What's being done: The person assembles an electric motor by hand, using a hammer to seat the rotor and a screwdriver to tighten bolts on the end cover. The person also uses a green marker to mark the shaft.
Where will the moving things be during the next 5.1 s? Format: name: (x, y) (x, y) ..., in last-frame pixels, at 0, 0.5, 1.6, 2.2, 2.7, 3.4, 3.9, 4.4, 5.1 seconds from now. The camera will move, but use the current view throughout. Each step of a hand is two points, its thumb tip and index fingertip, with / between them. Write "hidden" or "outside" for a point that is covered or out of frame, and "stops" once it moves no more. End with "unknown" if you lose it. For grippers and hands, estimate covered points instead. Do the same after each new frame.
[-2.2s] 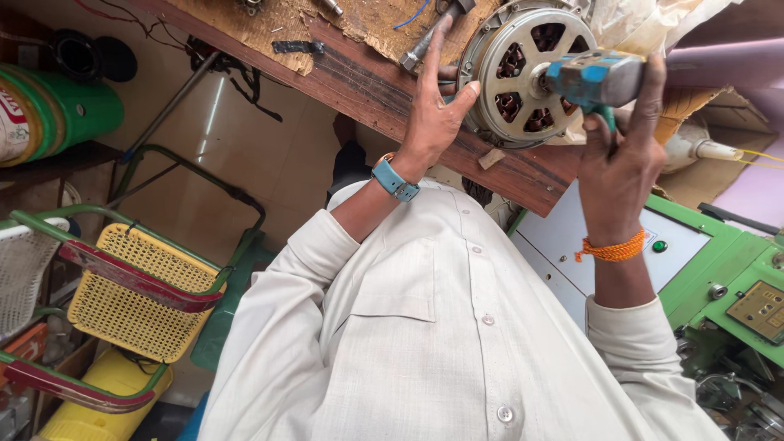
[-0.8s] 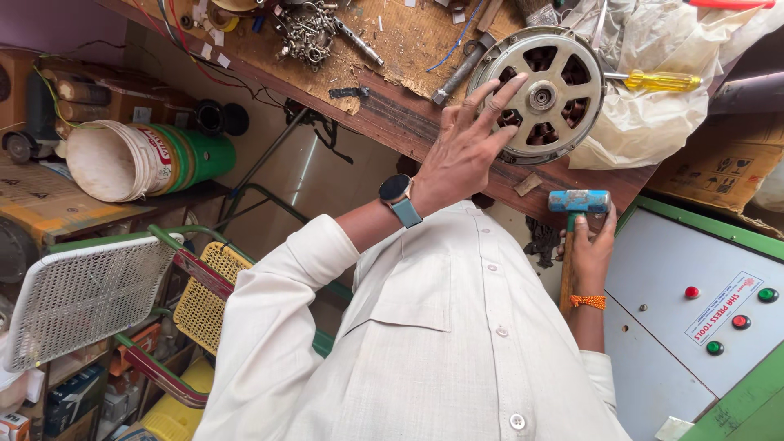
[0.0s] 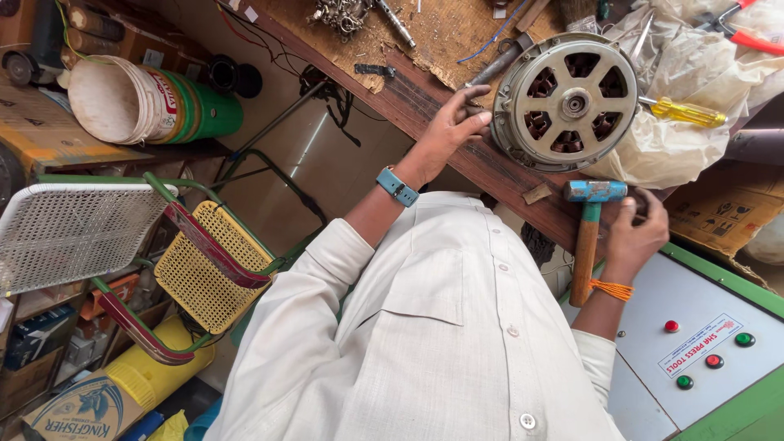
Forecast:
round maroon fan motor with shaft: (570, 103) (573, 99) (573, 112) (614, 101) (570, 103) (562, 94) (566, 104) (571, 111) (572, 109)
left hand: (488, 117)/(489, 89) (506, 120)/(513, 78) (517, 102)/(516, 83) (500, 47)/outside (489, 53)/outside (492, 83)/(516, 85) (507, 106)/(513, 95) (497, 121)/(515, 120) (502, 132)/(510, 122)
right hand: (627, 199)/(637, 190) (635, 132)/(610, 104) (668, 115)/(636, 112) (701, 133)/(745, 76) (642, 132)/(668, 94) (561, 116)/(580, 103) (638, 147)/(646, 116) (635, 134)/(654, 112) (655, 139)/(655, 110)

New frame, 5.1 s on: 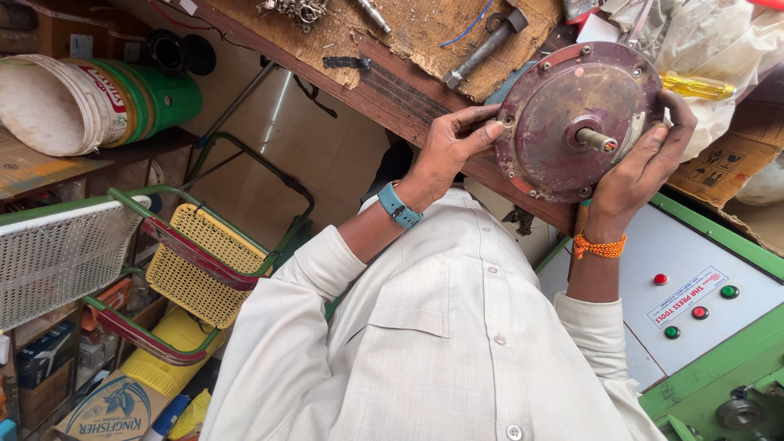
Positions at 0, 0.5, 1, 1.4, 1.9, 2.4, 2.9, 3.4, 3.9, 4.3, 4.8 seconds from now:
metal bearing puller: outside outside outside outside outside outside (424, 23) (413, 54) stops
long thin metal screw: hidden hidden hidden hidden (609, 219) (590, 242) (591, 237) (584, 260) (571, 223) (550, 162) (586, 199)
left hand: (496, 127)/(503, 108) (493, 107)/(504, 97) (338, 93)/(342, 89) (337, 75)/(345, 74) outside outside (441, 39)/(439, 32) outside outside (532, 157)/(546, 132) (563, 210)/(581, 184)
right hand: (662, 128)/(663, 94) (667, 115)/(676, 82) (660, 231)/(654, 223) (644, 218)/(633, 216) (605, 215)/(602, 211) (590, 239)/(584, 237) (591, 229)/(589, 227) (582, 253)/(579, 250) (598, 249)/(595, 240) (553, 159)/(529, 154) (583, 208)/(575, 200)

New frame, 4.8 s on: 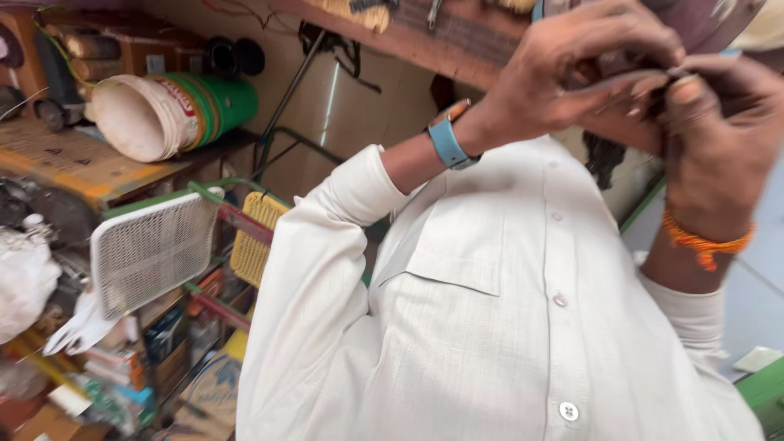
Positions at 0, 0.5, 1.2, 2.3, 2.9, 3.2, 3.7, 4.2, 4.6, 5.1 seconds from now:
round maroon fan motor with shaft: (704, 18) (704, 18) (704, 18) (704, 18) outside outside outside outside outside outside
long thin metal screw: (677, 75) (701, 96) (643, 94) (623, 2) outside outside hidden hidden hidden outside
left hand: (645, 91)/(668, 44) (676, 113)/(704, 75) (621, 98)/(640, 68) (557, 42)/outside (639, 9)/outside outside outside outside outside outside
right hand: (675, 92)/(663, 89) (708, 116)/(684, 112) (645, 97)/(642, 72) (650, 24)/outside outside outside outside outside outside outside

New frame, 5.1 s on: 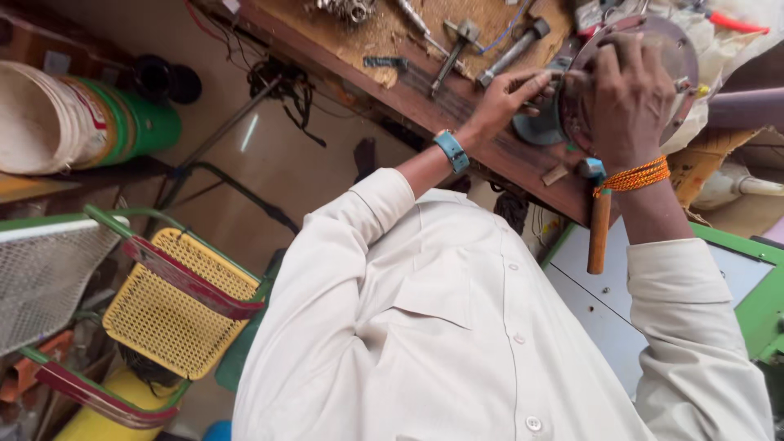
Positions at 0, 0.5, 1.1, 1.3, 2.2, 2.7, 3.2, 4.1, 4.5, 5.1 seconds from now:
blue-headed hammer with wooden handle: (599, 208) (599, 208) (603, 185) (601, 184) (611, 208) (641, 197) (658, 252) (648, 50) (602, 86) (619, 87)
round maroon fan motor with shaft: (628, 86) (623, 88) (620, 94) (608, 109) (625, 110) (632, 110) (643, 110) (654, 96) (641, 103) (640, 103)
left hand: (547, 74)/(561, 76) (495, 67)/(513, 86) (547, 92)/(549, 79) (529, 121)/(524, 115) (550, 128)/(556, 113) (564, 133)/(572, 110) (590, 124)/(586, 108) (602, 101)/(601, 83) (598, 102)/(594, 85) (594, 107)/(595, 85)
right hand: (577, 81)/(598, 69) (614, 87)/(620, 87) (582, 181)/(650, 157) (582, 178)/(647, 145) (581, 187)/(637, 143) (624, 199)/(697, 150) (663, 241)/(724, 221) (696, 31)/outside (642, 55)/outside (682, 48)/outside

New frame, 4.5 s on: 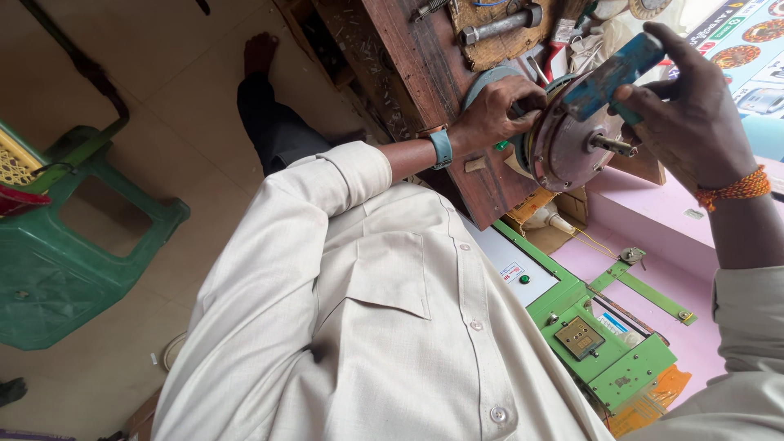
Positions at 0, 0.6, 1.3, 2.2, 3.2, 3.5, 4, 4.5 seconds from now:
blue-headed hammer with wooden handle: (627, 100) (635, 109) (503, 247) (520, 216) (689, 244) stops
round maroon fan motor with shaft: (576, 132) (573, 132) (571, 130) (543, 115) (532, 123) (546, 126) stops
green-handled screwdriver: (501, 146) (501, 146) hidden hidden (649, 196) (613, 152) (627, 151) (634, 133)
left hand: (544, 115)/(548, 98) (536, 118)/(546, 98) (532, 127)/(536, 102) (499, 96)/(501, 80) (473, 104)/(489, 83) (484, 110)/(501, 92) (489, 113)/(499, 94) (488, 109)/(495, 92)
right hand: (619, 91)/(651, 24) (642, 101)/(673, 46) (521, 231)/(516, 222) (475, 143)/(487, 145) (613, 198)/(646, 202) (568, 141)/(615, 144) (579, 132)/(613, 140) (561, 138)/(592, 107)

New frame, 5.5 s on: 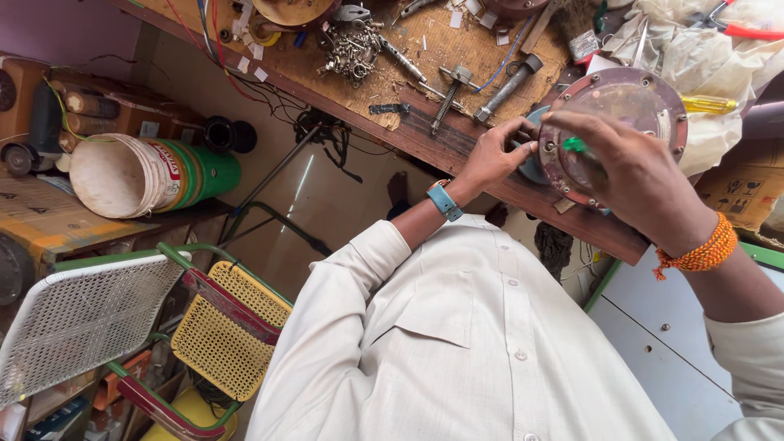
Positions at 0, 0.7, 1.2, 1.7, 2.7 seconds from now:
left hand: (536, 146)/(536, 136) (520, 158)/(524, 133) (521, 157)/(526, 137) stops
right hand: (570, 165)/(556, 118) (559, 155)/(562, 114) stops

